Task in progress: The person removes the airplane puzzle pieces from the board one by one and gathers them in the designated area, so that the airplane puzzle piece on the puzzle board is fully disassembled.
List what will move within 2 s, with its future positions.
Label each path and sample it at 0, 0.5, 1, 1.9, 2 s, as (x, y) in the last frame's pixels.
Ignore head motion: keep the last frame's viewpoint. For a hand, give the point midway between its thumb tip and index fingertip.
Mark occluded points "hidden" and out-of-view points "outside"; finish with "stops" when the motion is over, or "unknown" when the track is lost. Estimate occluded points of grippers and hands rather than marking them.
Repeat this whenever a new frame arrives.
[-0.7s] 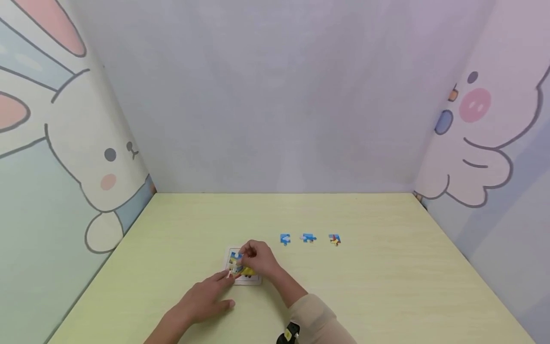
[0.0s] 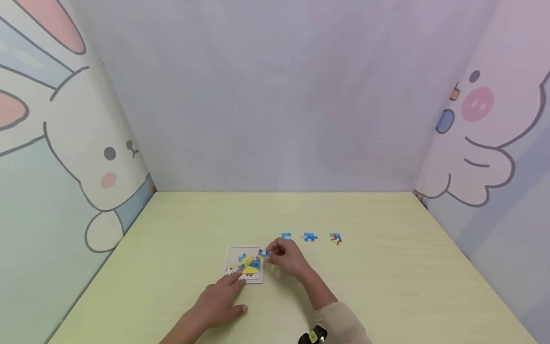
blue and yellow edge puzzle piece: (264, 255) (279, 254) (288, 255) stops
right hand: (266, 259) (282, 257) (292, 256) stops

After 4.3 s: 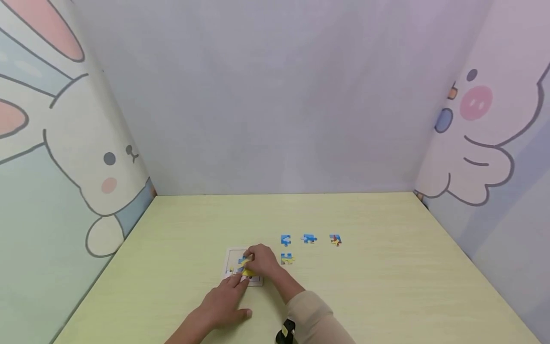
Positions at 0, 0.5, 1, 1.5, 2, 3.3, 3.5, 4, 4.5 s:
yellow and blue cross-shaped puzzle piece: (244, 263) (244, 262) (243, 262) (247, 258) (255, 260) (299, 258) (308, 255) stops
right hand: (243, 266) (243, 265) (242, 263) (246, 258) (256, 260) (304, 258) (311, 255) stops

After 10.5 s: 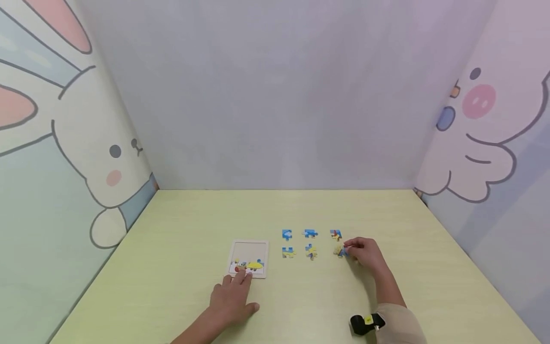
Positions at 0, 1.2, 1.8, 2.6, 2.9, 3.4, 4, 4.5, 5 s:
right hand: (349, 251) (333, 242) (291, 246) (254, 252) (241, 257) (230, 265) (232, 269) (234, 264) (235, 264)

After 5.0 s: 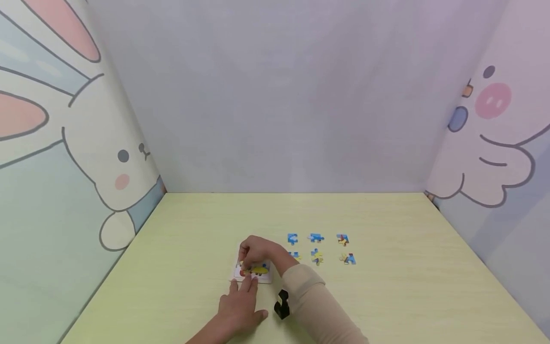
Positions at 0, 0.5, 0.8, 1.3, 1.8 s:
white and red corner puzzle piece: (242, 269) (240, 264) (240, 261) (242, 258) (261, 259)
right hand: (240, 269) (236, 261) (237, 258) (241, 254) (260, 255)

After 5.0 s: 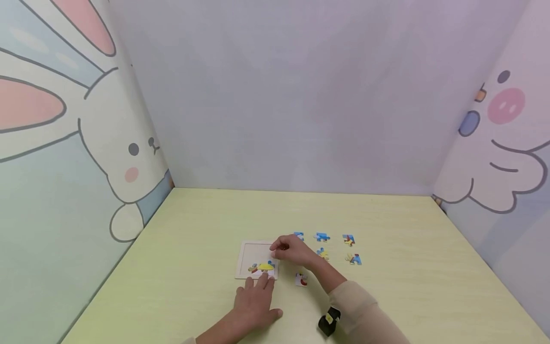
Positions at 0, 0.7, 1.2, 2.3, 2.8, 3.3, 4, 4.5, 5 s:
white, yellow and red edge puzzle piece: (256, 269) (256, 269) (257, 269) (255, 269) (262, 261) (281, 258) (299, 259) (320, 262) (326, 273)
right hand: (271, 255) (252, 260) (253, 271) (253, 269) (261, 259) (283, 256) (303, 258) (326, 262) (332, 272)

